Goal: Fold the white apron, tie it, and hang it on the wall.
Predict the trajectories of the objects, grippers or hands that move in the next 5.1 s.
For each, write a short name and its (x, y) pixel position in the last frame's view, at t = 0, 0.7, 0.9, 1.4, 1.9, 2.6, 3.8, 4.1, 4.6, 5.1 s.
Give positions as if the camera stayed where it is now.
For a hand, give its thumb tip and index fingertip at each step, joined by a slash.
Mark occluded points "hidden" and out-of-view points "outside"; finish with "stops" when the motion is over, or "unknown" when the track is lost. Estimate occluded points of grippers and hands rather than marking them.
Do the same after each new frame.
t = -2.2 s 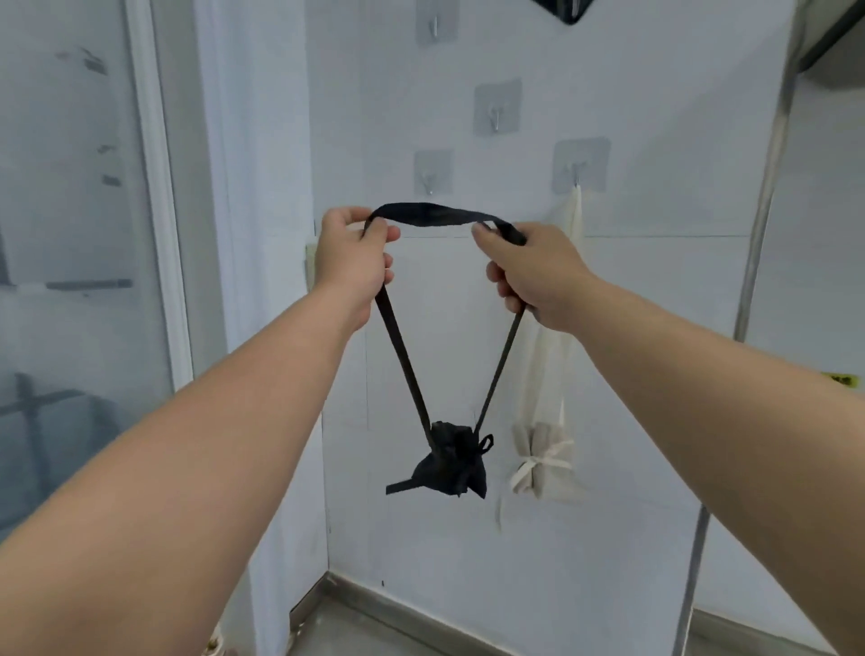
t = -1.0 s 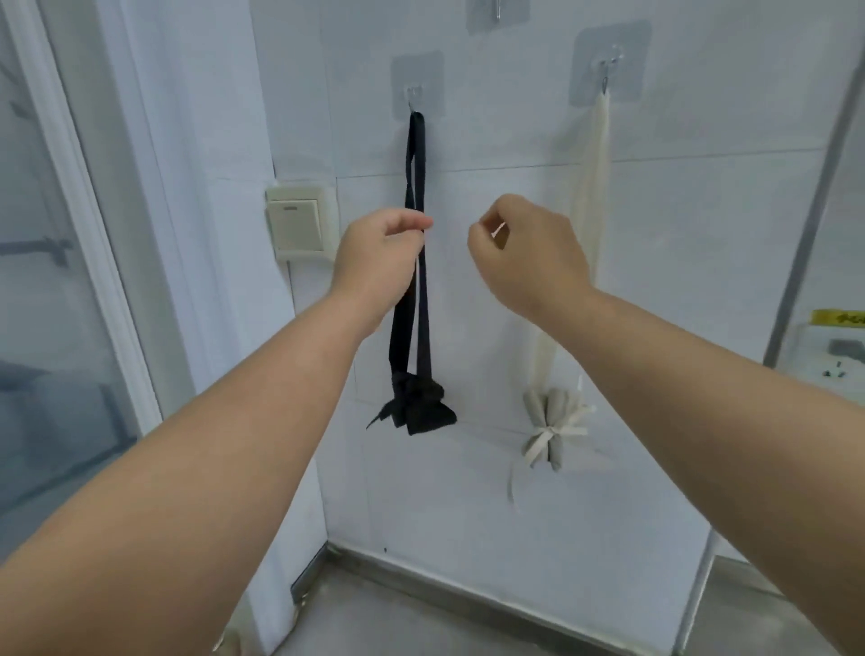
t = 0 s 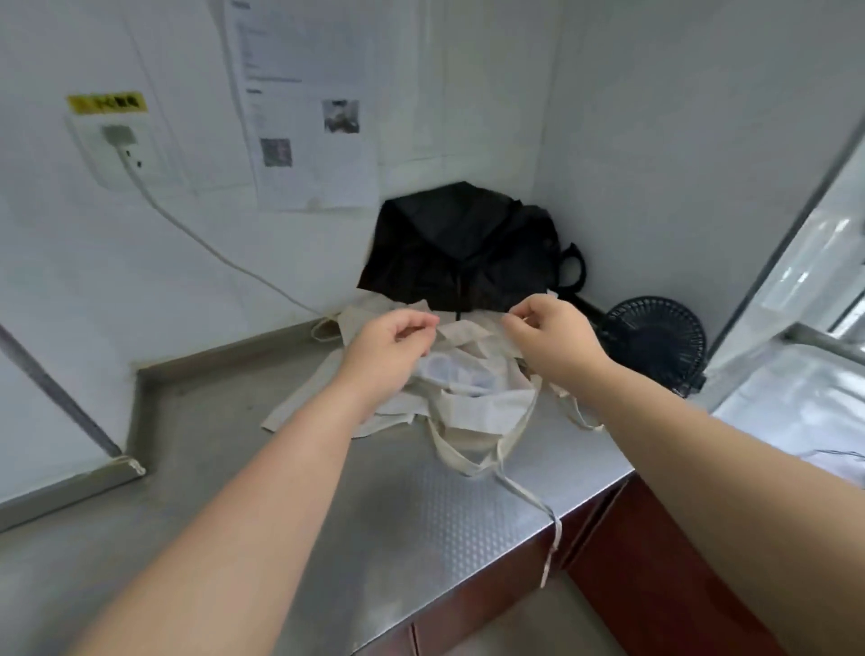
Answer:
white apron with utensil print: (453, 388) (453, 388) (465, 388) (447, 389) (440, 506) (373, 653) outside outside outside outside
left hand: (428, 325)/(441, 320) (454, 348)/(449, 309) (457, 340)/(452, 347) (435, 385)/(419, 391) (464, 546)/(458, 572) outside outside outside outside outside
right hand: (502, 310)/(501, 318) (508, 343)/(512, 337) (487, 349)/(496, 325) (476, 328)/(489, 340) (516, 457)/(517, 453) (389, 607)/(401, 603) outside outside (293, 646)/(313, 655) (341, 569)/(347, 577)

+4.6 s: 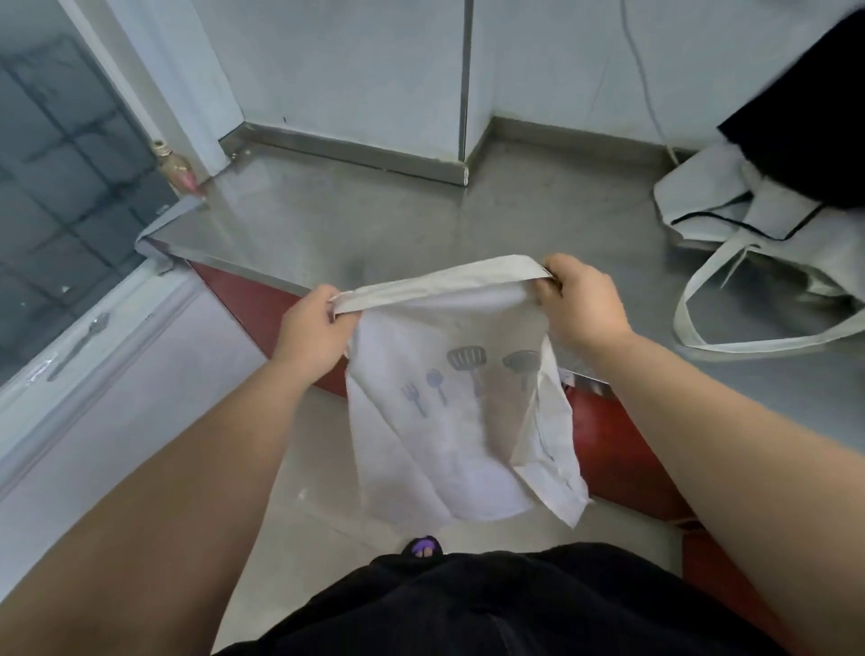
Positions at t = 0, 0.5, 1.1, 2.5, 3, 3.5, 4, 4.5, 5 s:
white apron with utensil print: (457, 392) (457, 345) (479, 256) (539, 261) (537, 262) (530, 246) (531, 252) (538, 245) (541, 259)
left hand: (359, 303)/(348, 311) (370, 254)/(365, 248) (440, 89)/(454, 69) (496, 220)/(492, 215) (495, 217)/(491, 222) (475, 191)/(478, 187) (486, 217)/(491, 204) (481, 220)/(480, 215) (556, 286)/(571, 254)
right hand: (537, 276)/(544, 291) (591, 263)/(591, 270) (643, 129)/(632, 106) (517, 214)/(527, 219) (511, 230)/(521, 235) (517, 209)/(518, 217) (540, 222)/(540, 233) (680, 195)/(699, 175) (604, 260)/(618, 251)

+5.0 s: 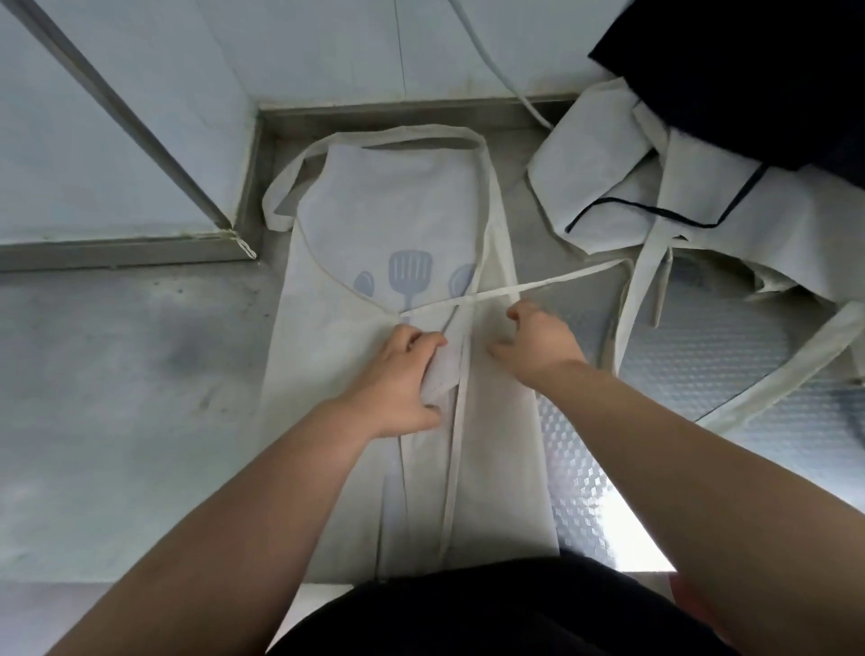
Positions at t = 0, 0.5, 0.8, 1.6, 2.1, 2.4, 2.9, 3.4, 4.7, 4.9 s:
white apron with utensil print: (406, 358) (403, 351) (403, 351) (385, 392) (390, 383) (393, 370) (388, 378) (384, 373) (400, 351) (404, 334)
left hand: (438, 408)/(444, 338) (431, 315)/(416, 319) (383, 294)/(384, 324) (338, 492)/(336, 447) (342, 481)/(327, 410) (343, 415)/(323, 356) (383, 492)/(344, 462) (369, 467)/(366, 467) (368, 303)/(370, 281) (384, 273)/(381, 252)
right hand: (492, 339)/(508, 306) (499, 329)/(517, 325) (467, 371)/(481, 343) (432, 487)/(445, 464) (427, 477)/(434, 429) (405, 435)/(430, 382) (392, 483)/(430, 486) (408, 465)/(419, 499) (442, 288)/(444, 268) (435, 250)/(433, 227)

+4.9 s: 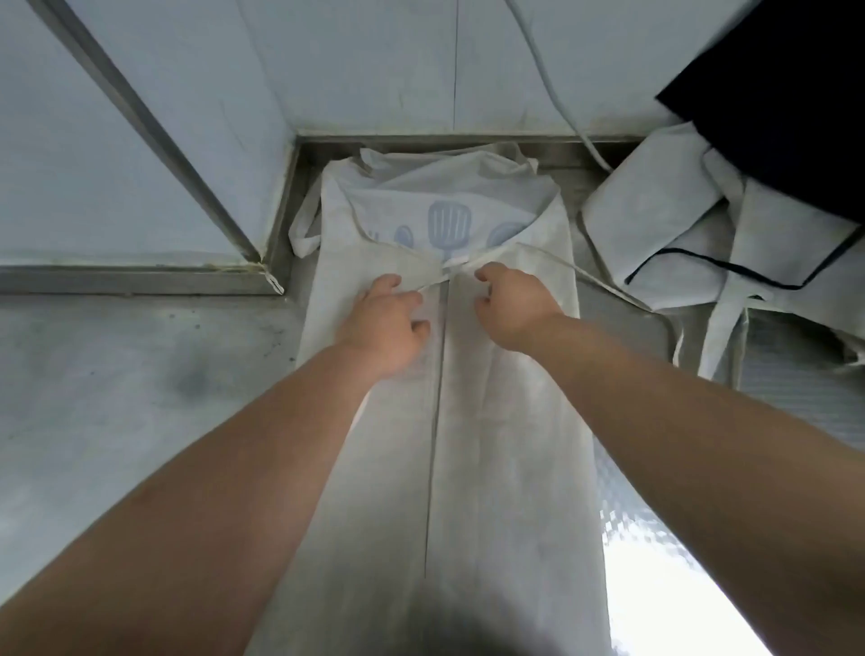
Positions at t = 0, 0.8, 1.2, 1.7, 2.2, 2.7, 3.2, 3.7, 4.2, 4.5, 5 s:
white apron with utensil print: (441, 385) (436, 361) (438, 370) (442, 380) (442, 379) (442, 387) (442, 423) (443, 411) (439, 432) (436, 443) (444, 406)
left hand: (423, 317)/(419, 292) (384, 264)/(388, 269) (308, 288)/(298, 276) (330, 286)/(321, 282) (313, 288)/(287, 279) (395, 376)/(374, 322) (365, 473)/(375, 424) (391, 442)/(378, 378) outside/(414, 559) outside/(399, 612) (344, 556)/(342, 542)
right hand: (482, 296)/(479, 268) (514, 271)/(511, 265) (587, 304)/(576, 293) (510, 324)/(566, 298) (496, 330)/(521, 299) (456, 381)/(469, 327) (479, 456)/(478, 422) (454, 476)/(468, 423) outside/(447, 551) outside/(460, 621) (535, 572)/(538, 560)

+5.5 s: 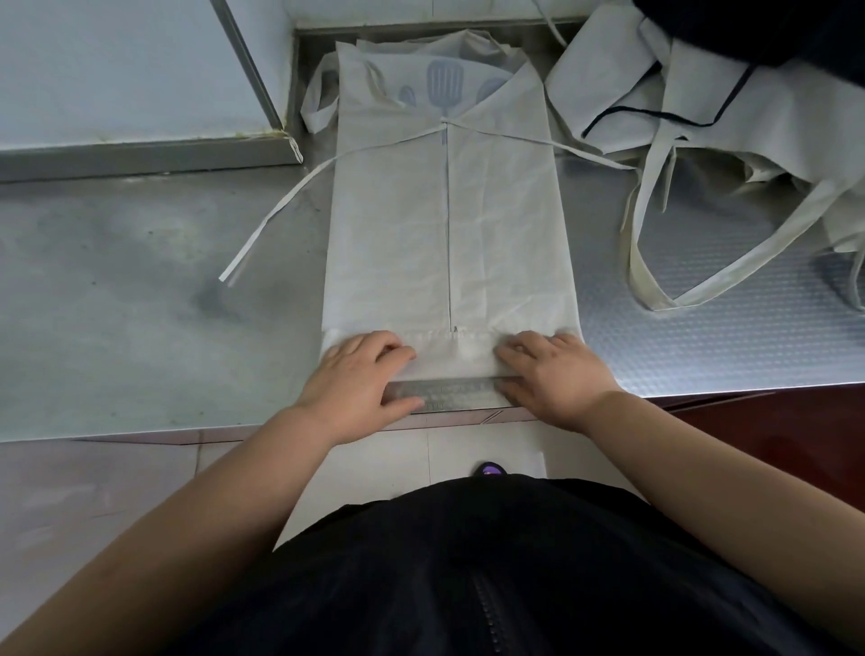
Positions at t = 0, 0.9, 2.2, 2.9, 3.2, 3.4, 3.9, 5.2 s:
white apron with utensil print: (447, 216) (447, 190) (446, 204) (448, 210) (445, 211) (446, 212) (451, 227) (461, 237)
left hand: (419, 396)/(413, 357) (343, 294)/(321, 295) (345, 325)/(338, 311) (371, 325)/(352, 344) (345, 329)/(356, 292) (401, 363)/(383, 332) (356, 322)/(347, 322) (381, 331)/(421, 294)
right hand: (498, 386)/(507, 368) (560, 305)/(568, 273) (550, 303)/(559, 278) (519, 323)/(541, 322) (543, 320)/(515, 296) (508, 355)/(504, 307) (533, 304)/(552, 308) (538, 298)/(515, 268)

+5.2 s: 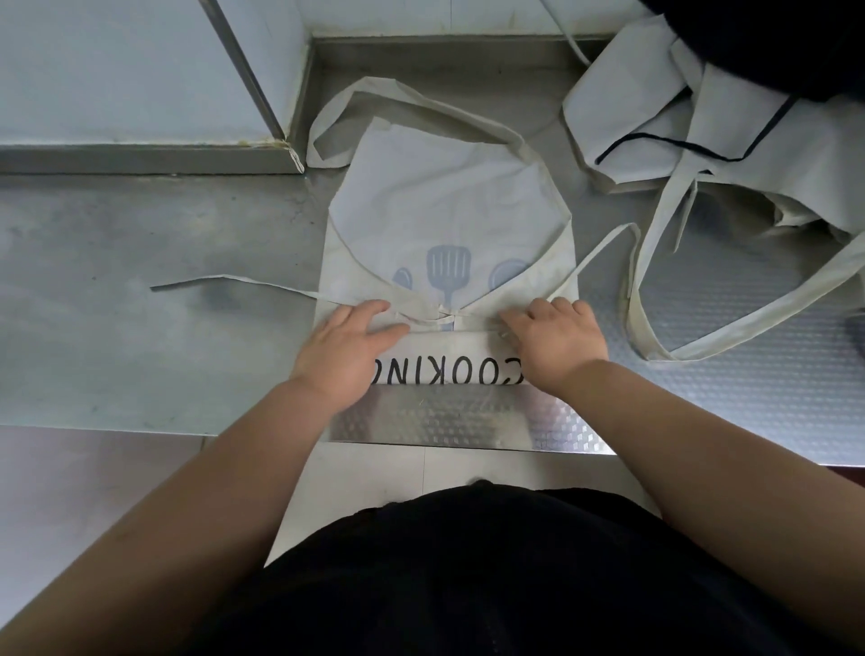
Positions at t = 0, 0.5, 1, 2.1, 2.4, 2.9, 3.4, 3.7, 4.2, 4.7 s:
white apron with utensil print: (449, 264) (445, 261) (444, 248) (447, 234) (444, 223) (449, 222) (454, 252) (458, 253) (442, 266) (452, 282)
left hand: (358, 353)/(404, 318) (381, 381)/(384, 353) (350, 342)/(375, 311) (385, 337)/(374, 288) (361, 270)/(357, 270) (398, 304)/(388, 251) (387, 260)/(366, 254) (403, 302)/(402, 259) (401, 247)/(367, 259) (421, 313)/(437, 265)
right hand: (524, 334)/(505, 299) (491, 372)/(513, 358) (511, 345)/(511, 312) (500, 305)/(507, 277) (508, 266)/(539, 260) (490, 287)/(504, 251) (515, 264)/(503, 249) (482, 309)/(501, 260) (503, 254)/(519, 261) (475, 337)/(509, 282)

